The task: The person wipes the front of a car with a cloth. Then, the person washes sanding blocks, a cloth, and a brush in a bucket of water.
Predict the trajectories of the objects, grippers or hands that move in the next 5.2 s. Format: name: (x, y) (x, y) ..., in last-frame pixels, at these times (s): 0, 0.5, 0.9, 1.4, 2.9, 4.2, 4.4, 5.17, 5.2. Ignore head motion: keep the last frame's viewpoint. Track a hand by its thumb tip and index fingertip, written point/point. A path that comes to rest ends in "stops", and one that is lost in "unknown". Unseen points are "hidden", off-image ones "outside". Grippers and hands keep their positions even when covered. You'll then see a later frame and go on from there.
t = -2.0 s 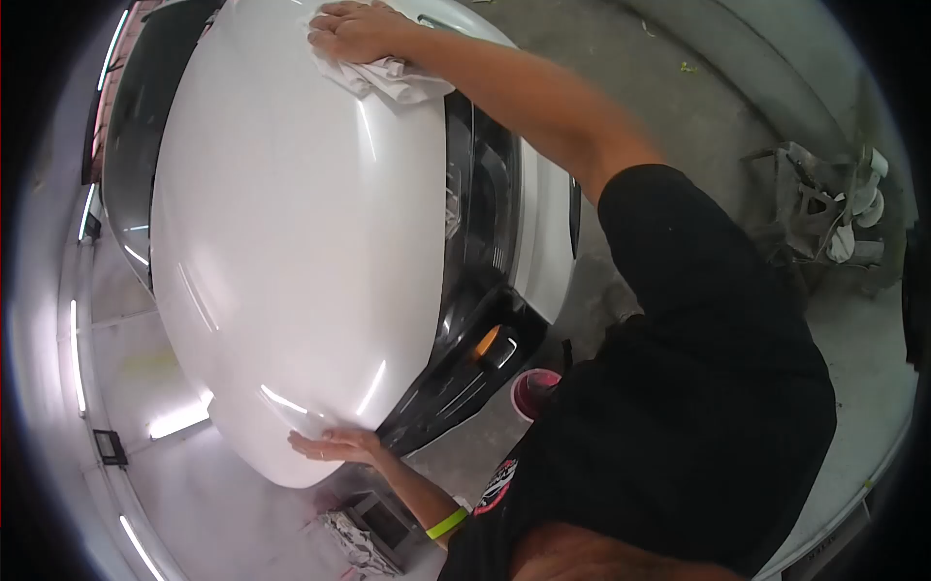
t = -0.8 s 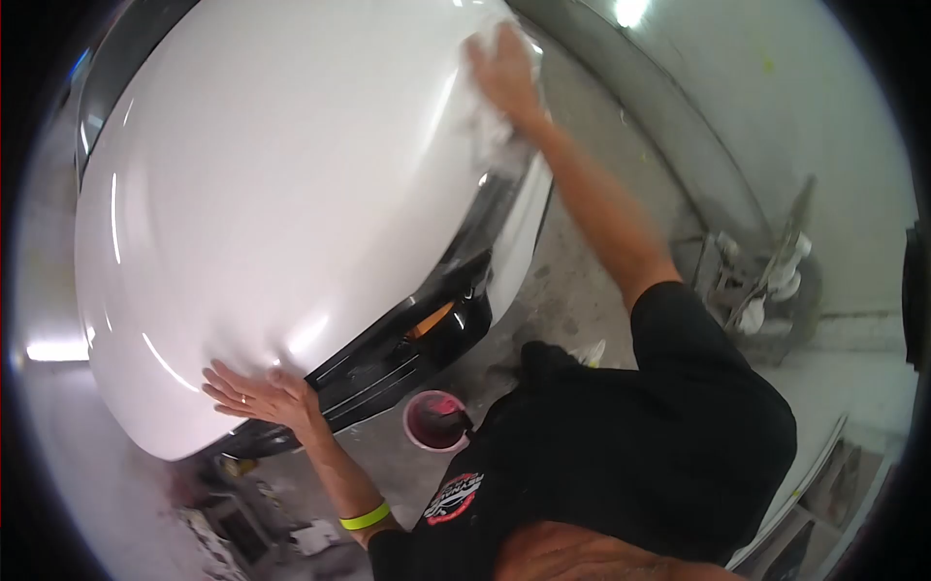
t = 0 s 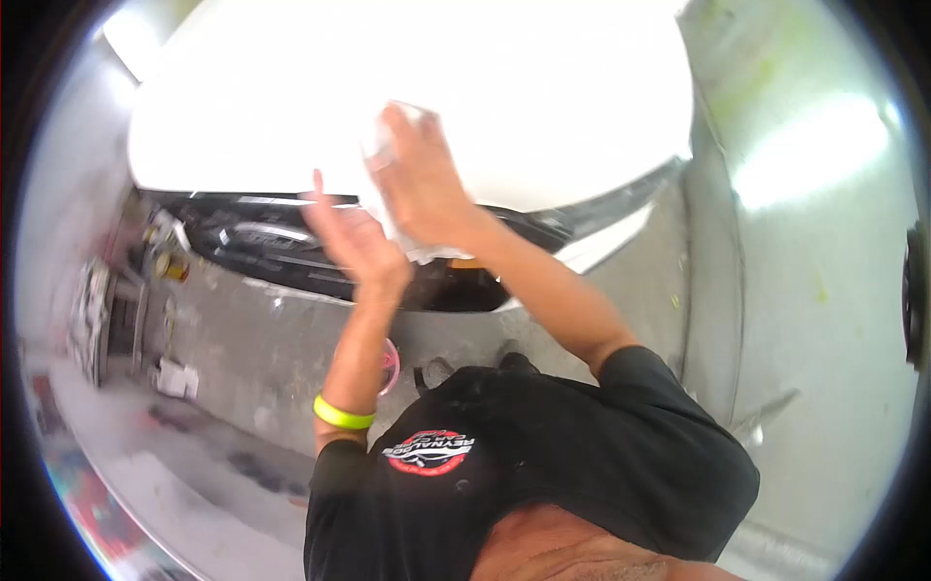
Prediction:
white cloth: (400, 182) (413, 175) (171, 209) (501, 107) (325, 201) (512, 215) (448, 197) (576, 136) (571, 131)
left hand: (358, 191)/(327, 160) (436, 151)/(406, 106) (166, 169)/(155, 161) (516, 128)/(497, 87) (300, 163)/(263, 182) (556, 213)/(514, 201) (461, 166)/(403, 158) (627, 149)/(596, 96) (631, 159)/(607, 103)
right hand: (378, 170)/(377, 133) (673, 137)/(691, 117) (671, 138)/(677, 114) (686, 144)/(686, 117) (696, 139)/(705, 117) (688, 133)/(701, 115) (685, 132)/(698, 114) (691, 131)/(705, 114) (692, 131)/(707, 114)

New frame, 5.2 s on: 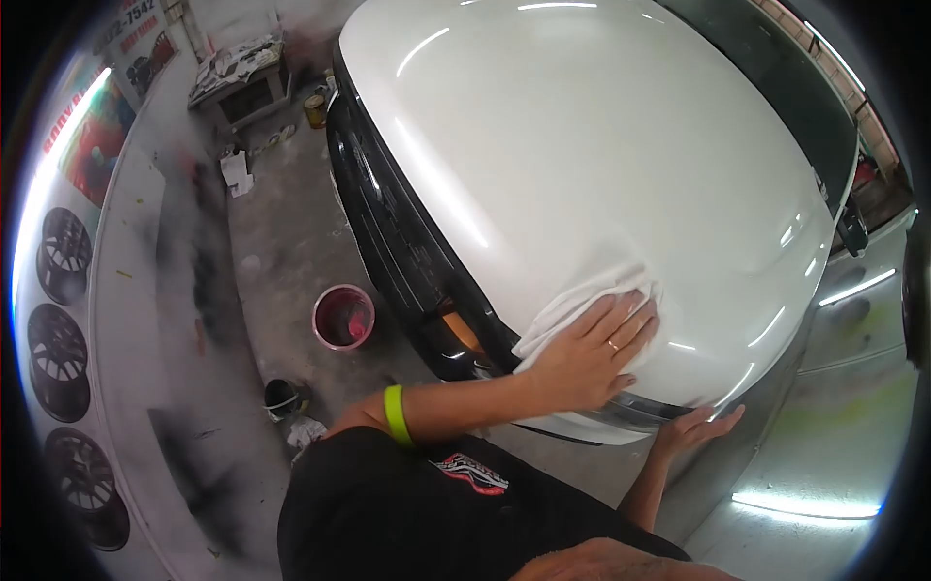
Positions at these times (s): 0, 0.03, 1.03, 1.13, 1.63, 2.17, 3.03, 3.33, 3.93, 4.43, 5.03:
white cloth: (594, 312) (595, 305) (438, 54) (460, 106) (356, 68) (385, 107) (596, 303) (667, 362) (515, 287) (370, 60) (365, 33)
left hand: (627, 363)/(642, 295) (623, 375)/(646, 310) (453, 56)/(459, 34) (477, 119)/(490, 81) (364, 47)/(359, 34) (394, 101)/(402, 71) (583, 360)/(622, 320) (680, 400)/(713, 376) (562, 281)/(564, 215) (382, 47)/(378, 30) (378, 24)/(370, 12)
right hand: (714, 406)/(742, 403) (716, 407)/(744, 404) (659, 373)/(691, 384) (661, 375)/(694, 388) (666, 374)/(694, 392) (666, 383)/(694, 392) (664, 415)/(690, 392) (672, 472)/(700, 440) (644, 412)/(678, 395) (590, 335)/(632, 345) (612, 373)/(637, 378)

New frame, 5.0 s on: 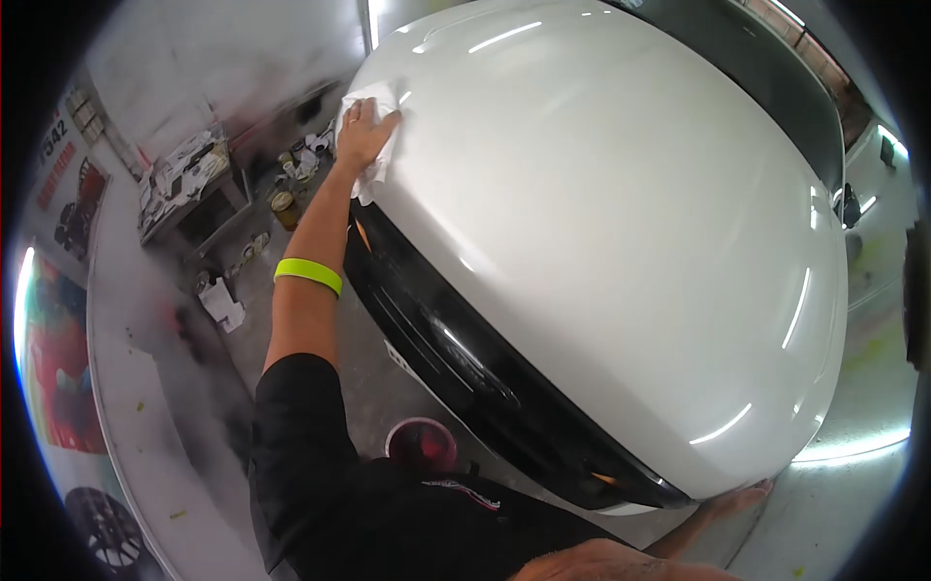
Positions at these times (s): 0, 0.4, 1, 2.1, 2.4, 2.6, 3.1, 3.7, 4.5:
white cloth: (372, 134) (366, 106) (408, 68) (408, 53) (377, 83) (355, 119) (364, 171) (372, 59) (364, 208)
left hand: (391, 118)/(367, 98) (382, 83)/(366, 73) (414, 57)/(422, 49) (413, 46)/(422, 47) (384, 74)/(388, 69) (361, 101)/(359, 90) (367, 179)/(382, 144) (403, 49)/(408, 56) (377, 173)/(365, 141)
right hand: (765, 488)/(769, 473) (706, 499)/(731, 500) (498, 302)/(549, 299) (494, 297)/(545, 297) (495, 295)/(545, 291) (494, 292)/(538, 285) (487, 287)/(541, 288) (489, 287)/(552, 294) (484, 290)/(522, 277)

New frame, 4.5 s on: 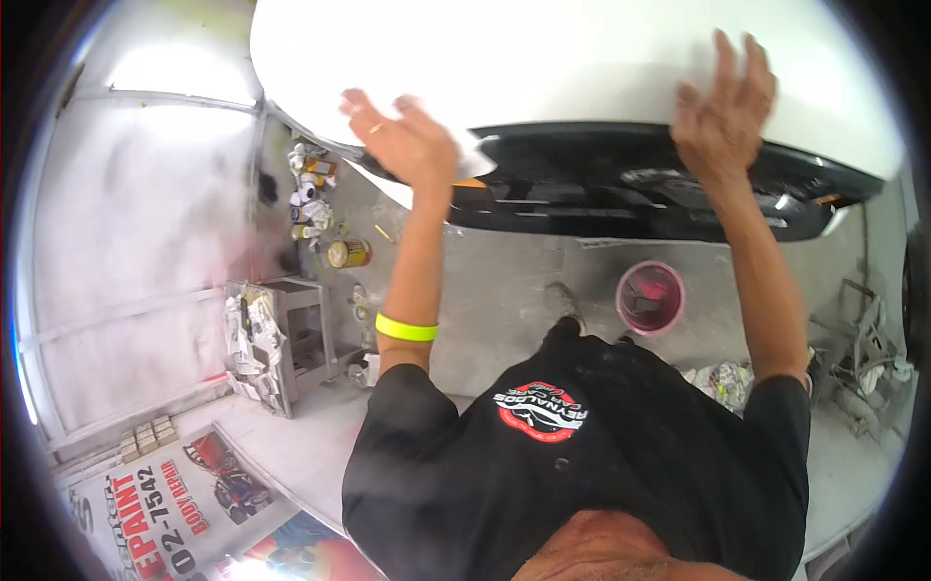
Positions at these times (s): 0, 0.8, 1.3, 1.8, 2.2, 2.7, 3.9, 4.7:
white cloth: (436, 138) (695, 386) (674, 338) (646, 295) (679, 311) (457, 346) (327, 529) outside
black-framed eyeglasses: hidden hidden hidden hidden hidden (327, 272) (269, 472) hidden
left hand: (408, 95)/(353, 90) (693, 369)/(717, 367) (544, 320)/(551, 303) (208, 414)/(212, 406) (222, 390)/(227, 388) (239, 249)/(240, 217) (242, 439)/(196, 431) (194, 461)/(180, 465)
right hand: (682, 70)/(712, 26) (713, 371)/(698, 352) (675, 343)/(674, 314) (652, 278)/(668, 255) (738, 328)/(760, 283) (451, 351)/(467, 278) (328, 525)/(324, 523) outside

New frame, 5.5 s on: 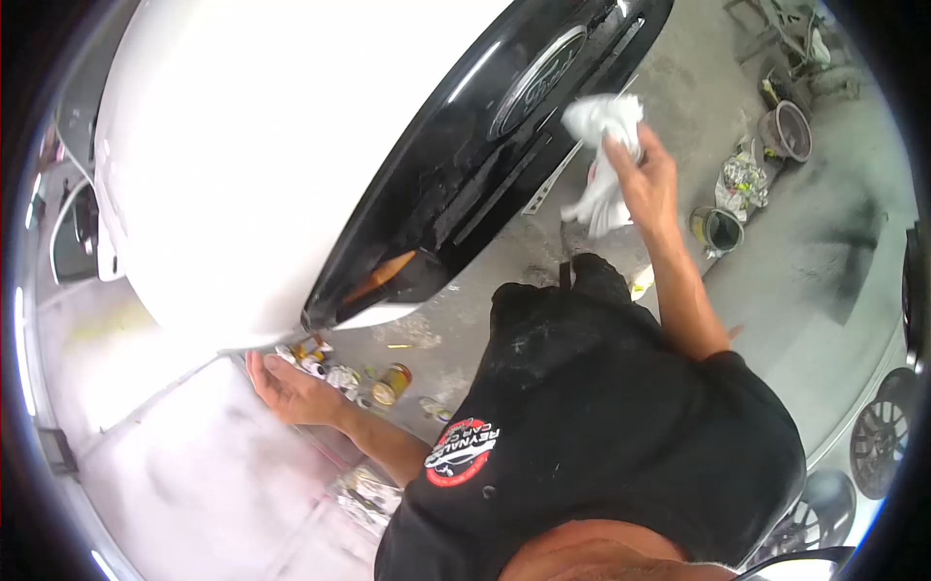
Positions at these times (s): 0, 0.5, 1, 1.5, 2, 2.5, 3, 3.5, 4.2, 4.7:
white cloth: (604, 157) (545, 69) (502, 47) (357, 264) (501, 122) (421, 169) (484, 68) (479, 67) (532, 38) (501, 82)
left hand: (266, 354)/(254, 349) (254, 307)/(225, 324) (244, 329)/(215, 327) (248, 330)/(218, 328) (245, 332)/(218, 330) (246, 328)/(220, 324) (246, 324)/(218, 324) (243, 326)/(216, 325) (250, 314)/(221, 328) (253, 306)/(227, 317)
right hand: (606, 140)/(613, 133) (549, 24)/outside (495, 84)/(496, 73) (382, 247)/(370, 234) (486, 141)/(489, 102) (439, 183)/(431, 178) (502, 96)/(475, 73) (499, 95)/(472, 71) (543, 47)/(525, 25) (531, 84)/(515, 81)

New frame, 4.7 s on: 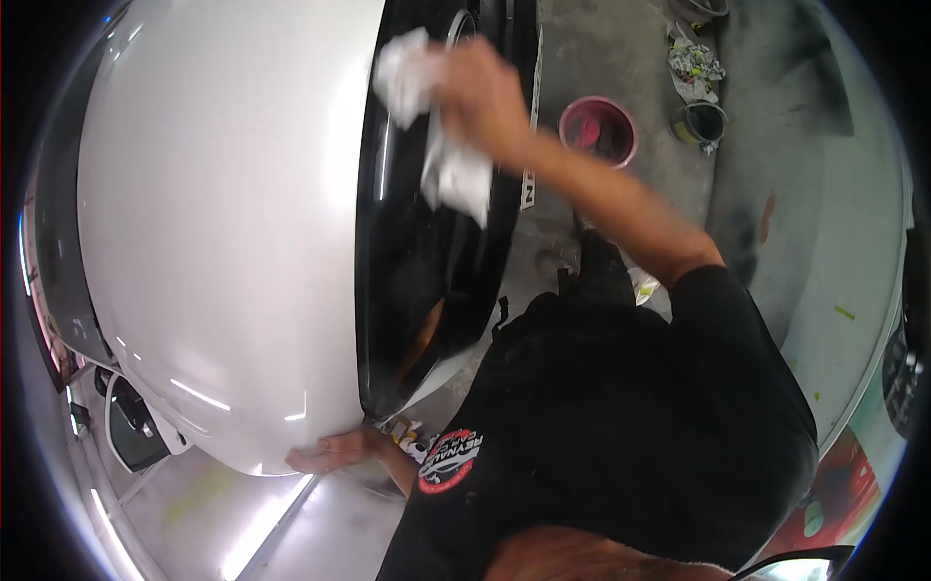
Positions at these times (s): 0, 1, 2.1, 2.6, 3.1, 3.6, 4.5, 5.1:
white cloth: (419, 99) hidden (389, 383) (390, 397) (416, 397) (394, 411) (486, 304) (489, 314)
left hand: (315, 417)/(295, 437) (316, 438)/(292, 450) (336, 467)/(303, 476) (341, 467)/(306, 475) (345, 464)/(312, 476) (347, 466)/(317, 473) (349, 457)/(320, 461) (346, 456)/(321, 462)
right hand: (447, 84)/(430, 90) (424, 34)/(405, 11) (409, 384)/(402, 387) (411, 414)/(402, 416) (415, 402)/(410, 404) (409, 414)/(398, 421) (479, 315)/(488, 300) (481, 326)/(492, 311)

